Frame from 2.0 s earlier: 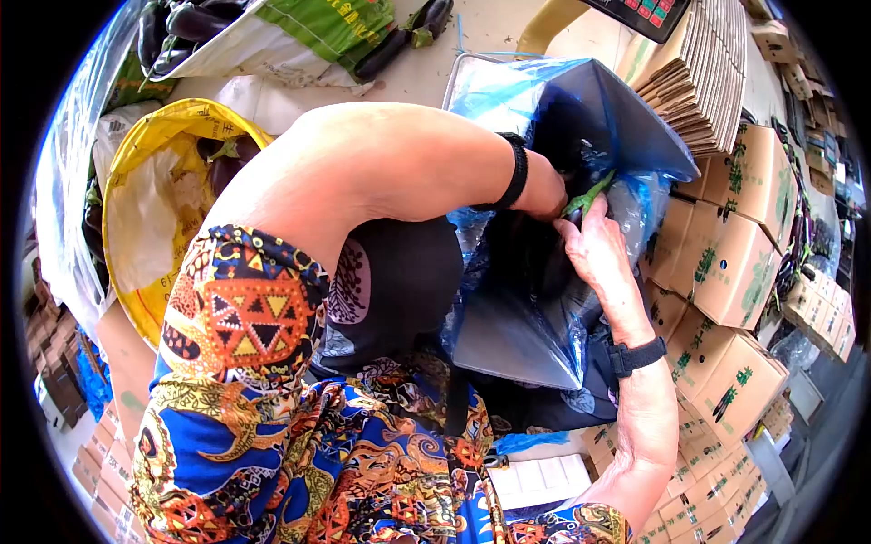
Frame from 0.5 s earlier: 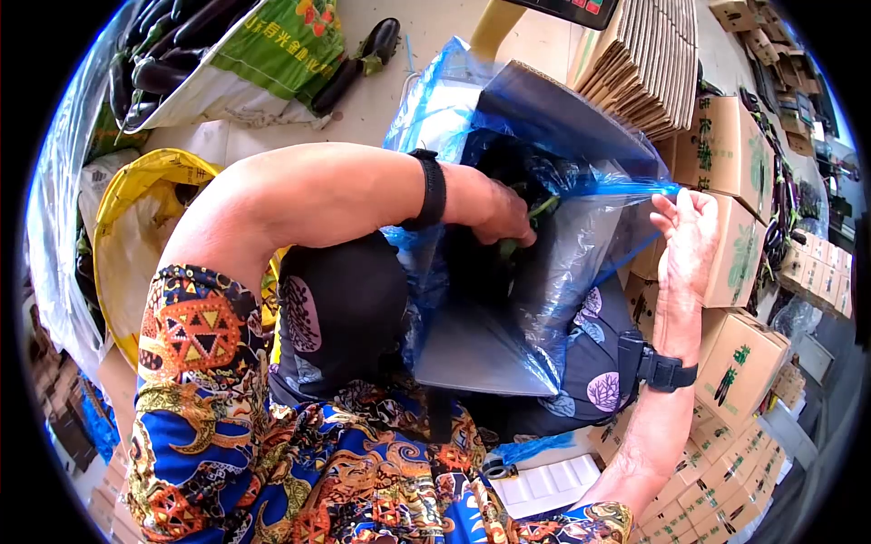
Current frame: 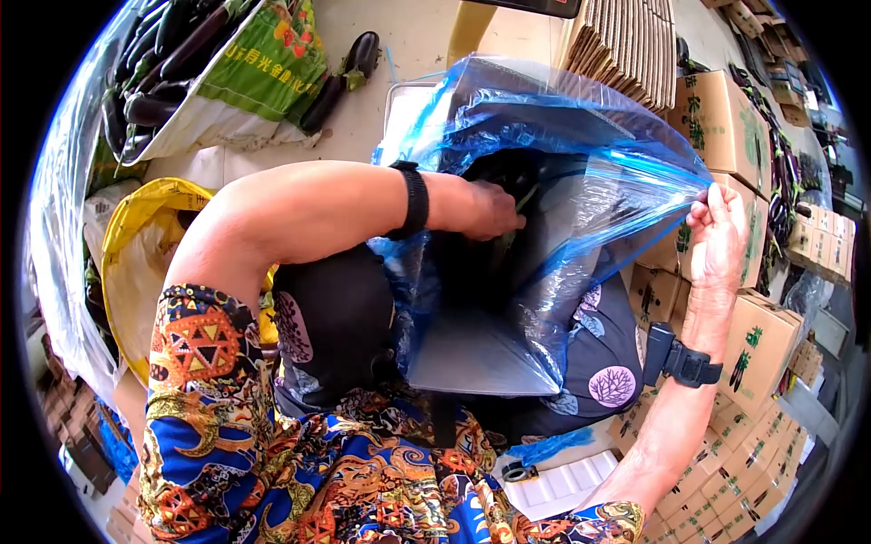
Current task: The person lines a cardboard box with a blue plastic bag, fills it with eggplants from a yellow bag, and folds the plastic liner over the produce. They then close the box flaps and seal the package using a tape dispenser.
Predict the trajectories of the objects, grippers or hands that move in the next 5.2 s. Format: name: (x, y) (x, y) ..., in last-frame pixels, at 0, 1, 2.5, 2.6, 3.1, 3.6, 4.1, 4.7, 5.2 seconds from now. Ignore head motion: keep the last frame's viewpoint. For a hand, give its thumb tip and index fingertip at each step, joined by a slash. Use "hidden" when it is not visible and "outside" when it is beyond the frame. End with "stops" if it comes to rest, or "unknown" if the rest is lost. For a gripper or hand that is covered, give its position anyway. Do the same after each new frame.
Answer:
blue plastic liner bag: (531, 211) (502, 196) (436, 177) stops
glossy dark eggplant: hidden hidden hidden hidden (254, 380) (266, 378) (244, 359) (200, 330) (169, 361)
slender purple eggplant: hidden hidden (281, 370) (284, 366) (219, 267) stops
left hand: (488, 230)/(509, 226) (424, 18)/(435, 19) (280, 367)/(272, 347) (286, 380)/(282, 356) (246, 329)/(233, 309) (283, 385)/(275, 360) (251, 373)/(249, 356) (201, 308)/(234, 294) (187, 338)/(219, 286)
right hand: (715, 185)/(710, 187) (660, 125)/(649, 123) (524, 235)/(530, 223) (537, 235)/(548, 226) (488, 307)/(484, 285) (484, 330)/(479, 315) (506, 312)/(489, 285) (459, 303)/(454, 285) (429, 285)/(417, 262)

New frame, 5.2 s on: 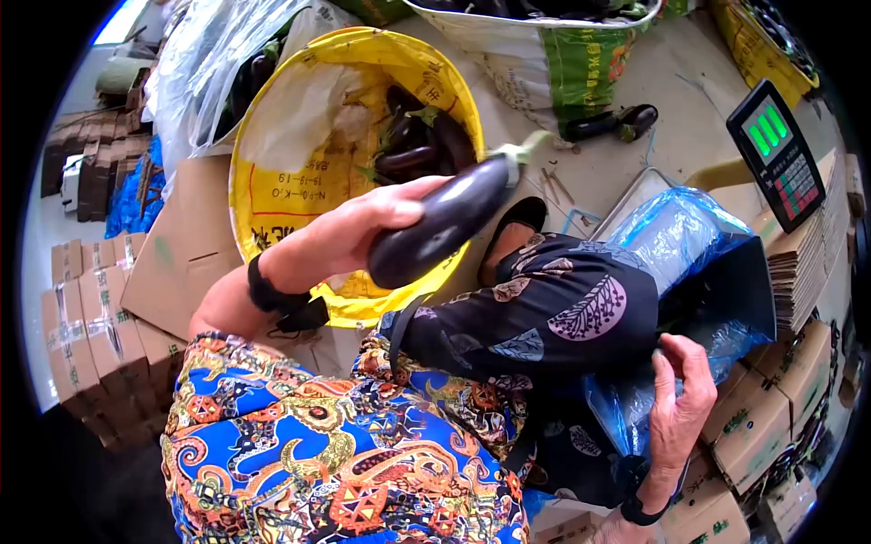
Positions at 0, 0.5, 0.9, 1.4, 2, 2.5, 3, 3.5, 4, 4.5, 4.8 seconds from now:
glossy dark eggplant: (442, 222) (633, 348) (698, 366) (690, 317) hidden hidden hidden hidden hidden hidden hidden
slender purple eggplant: (406, 159) (406, 159) (406, 159) (406, 159) (406, 159) (405, 150) (409, 225) stops
plump curved purple eggplant: (404, 133) (404, 133) (404, 133) (404, 133) (404, 133) (404, 133) (404, 133) (372, 134) (375, 215) (363, 257) (363, 257)
left hand: (421, 206)/(471, 188) (662, 235)/(659, 307) (706, 326)/(701, 301) (521, 179)/(531, 184) (421, 219)/(429, 220) (392, 175)/(390, 150) (393, 151)/(371, 127) (337, 151)/(355, 151) (331, 207)/(341, 221) (373, 166)/(372, 162) (395, 152)/(383, 129)
right hand: (660, 359)/(670, 338) (667, 354)/(707, 304) (661, 386)/(710, 351) (679, 308)/(675, 308) (648, 317)/(661, 305) unknown

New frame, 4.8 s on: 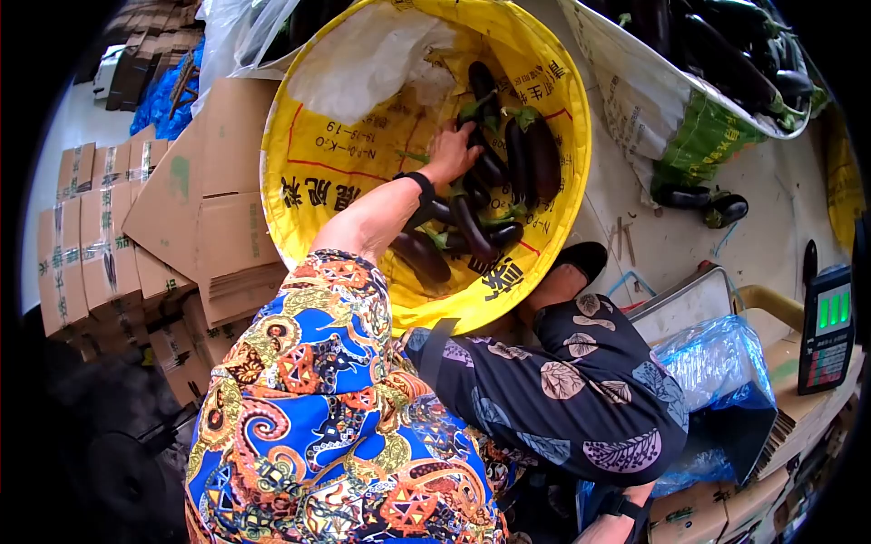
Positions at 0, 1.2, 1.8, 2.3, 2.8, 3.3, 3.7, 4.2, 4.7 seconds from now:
glossy dark eggplant: hidden hidden hidden hidden (699, 487) (695, 536) (699, 537) (698, 530) (692, 410)
slender purple eggplant: (470, 227) (403, 224) (426, 216) stops
dark purple eggplant: (489, 160) (489, 160) (480, 161) (489, 162) (720, 363) (710, 490) (690, 419) (691, 421) hidden
left hand: (475, 145)/(471, 116) (415, 204)/(426, 179) (470, 137)/(466, 135) (480, 116)/(506, 119) (722, 314)/(742, 257) (705, 460)/(715, 484) (693, 402)/(692, 410) (699, 413)/(710, 416) (721, 349)/(733, 341)

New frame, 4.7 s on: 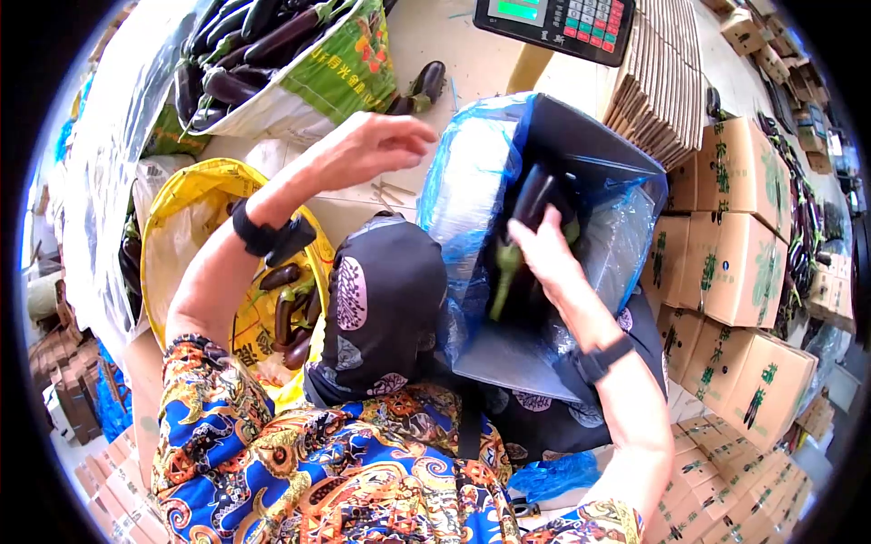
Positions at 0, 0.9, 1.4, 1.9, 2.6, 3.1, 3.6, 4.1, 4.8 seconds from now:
long purple eggplant: (289, 233) (289, 233) (289, 233) (289, 233) (289, 233) (291, 231) (260, 266) (282, 187) (615, 237)
left hand: (415, 158)/(432, 139) (490, 177)/(481, 117) (488, 174)/(481, 127) (452, 160)/(450, 123) (259, 281)/(255, 272) (311, 236)/(305, 236) (257, 299)/(280, 276) (282, 255)/(285, 204) (540, 225)/(560, 204)
right hand: (508, 221)/(534, 213) (562, 217)/(568, 192) (569, 206)/(572, 188) (557, 209)/(569, 186) (519, 203)/(551, 169) (534, 218)/(557, 186) (534, 220)/(553, 190) (523, 211)/(545, 188) (628, 207)/(607, 204)

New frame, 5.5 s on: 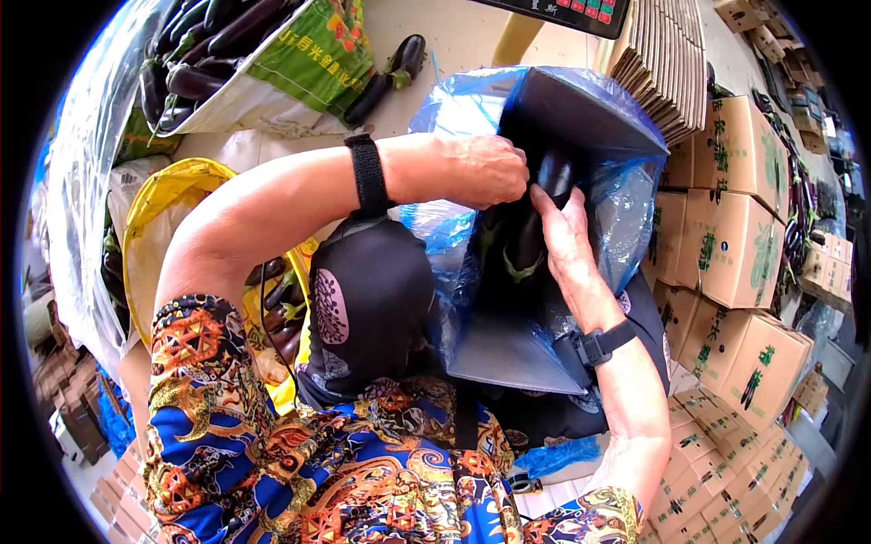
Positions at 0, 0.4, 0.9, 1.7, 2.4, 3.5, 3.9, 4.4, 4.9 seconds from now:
slender purple eggplant: (261, 321) (261, 321) (261, 321) (261, 321) (262, 334) (230, 285) stops
plump curved purple eggplant: (272, 344) (272, 344) (272, 344) (272, 344) (272, 344) (268, 320) (269, 250) stops
reddish-purple eggplant: hidden hidden hidden (266, 340) hidden hidden (300, 333) (244, 297) (258, 257)
left hand: (494, 194)/(495, 189) (489, 194)/(489, 188) (493, 196)/(493, 193) (232, 262)/(236, 254) (287, 328)/(284, 308) (283, 332)/(284, 311) (289, 354)/(285, 336) (233, 342)/(257, 298) (275, 323)/(250, 268)
right hand: (530, 185)/(558, 178) (519, 203)/(546, 187) (522, 204)/(547, 177) (542, 232)/(563, 212) (550, 244)/(555, 233) (586, 249)/(589, 223) (559, 257)/(565, 236) (545, 257)/(543, 229) (500, 272)/(500, 249)

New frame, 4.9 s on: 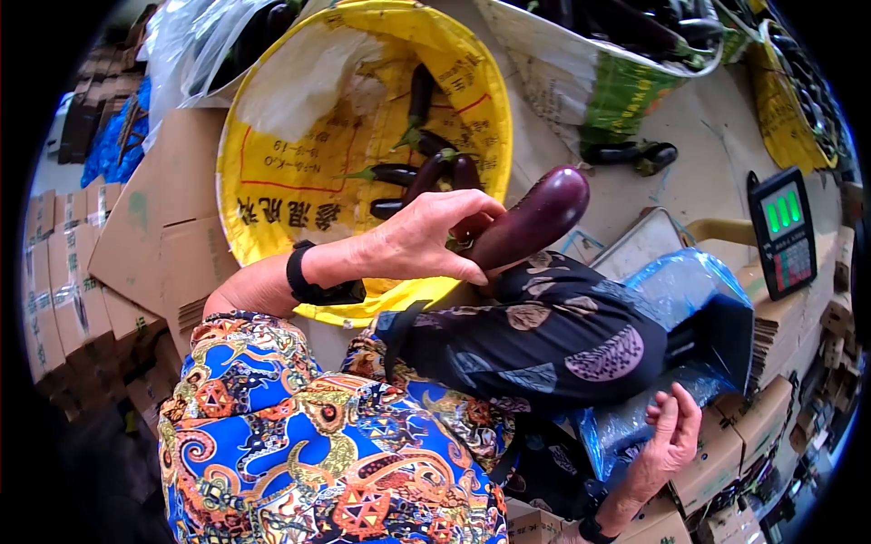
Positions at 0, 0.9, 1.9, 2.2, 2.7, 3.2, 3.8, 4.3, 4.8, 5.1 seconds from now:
slender purple eggplant: (427, 175) (427, 175) (427, 175) (427, 175) (427, 175) (427, 175) (432, 179) (722, 418) (668, 382) (693, 384)
reddish-purple eggplant: (532, 220) (725, 423) (697, 413) (687, 423) hidden hidden hidden hidden hidden hidden
left hand: (485, 285)/(508, 216) (637, 215)/(643, 224) (540, 212)/(545, 215) (539, 218)/(541, 218) (523, 194)/(524, 197) (393, 196)/(393, 188) (425, 179)/(434, 166) (712, 368)/(739, 394) (677, 369)/(682, 372) (736, 362)/(744, 358)
right hand: (670, 401)/(674, 387) (705, 432)/(726, 390) (665, 429)/(695, 409) (675, 442)/(682, 419) (711, 456)/(716, 435) (659, 400)/(662, 382) (689, 417)/(688, 405) (704, 426)/(703, 412) (709, 438)/(714, 426) (689, 424)/(697, 411)

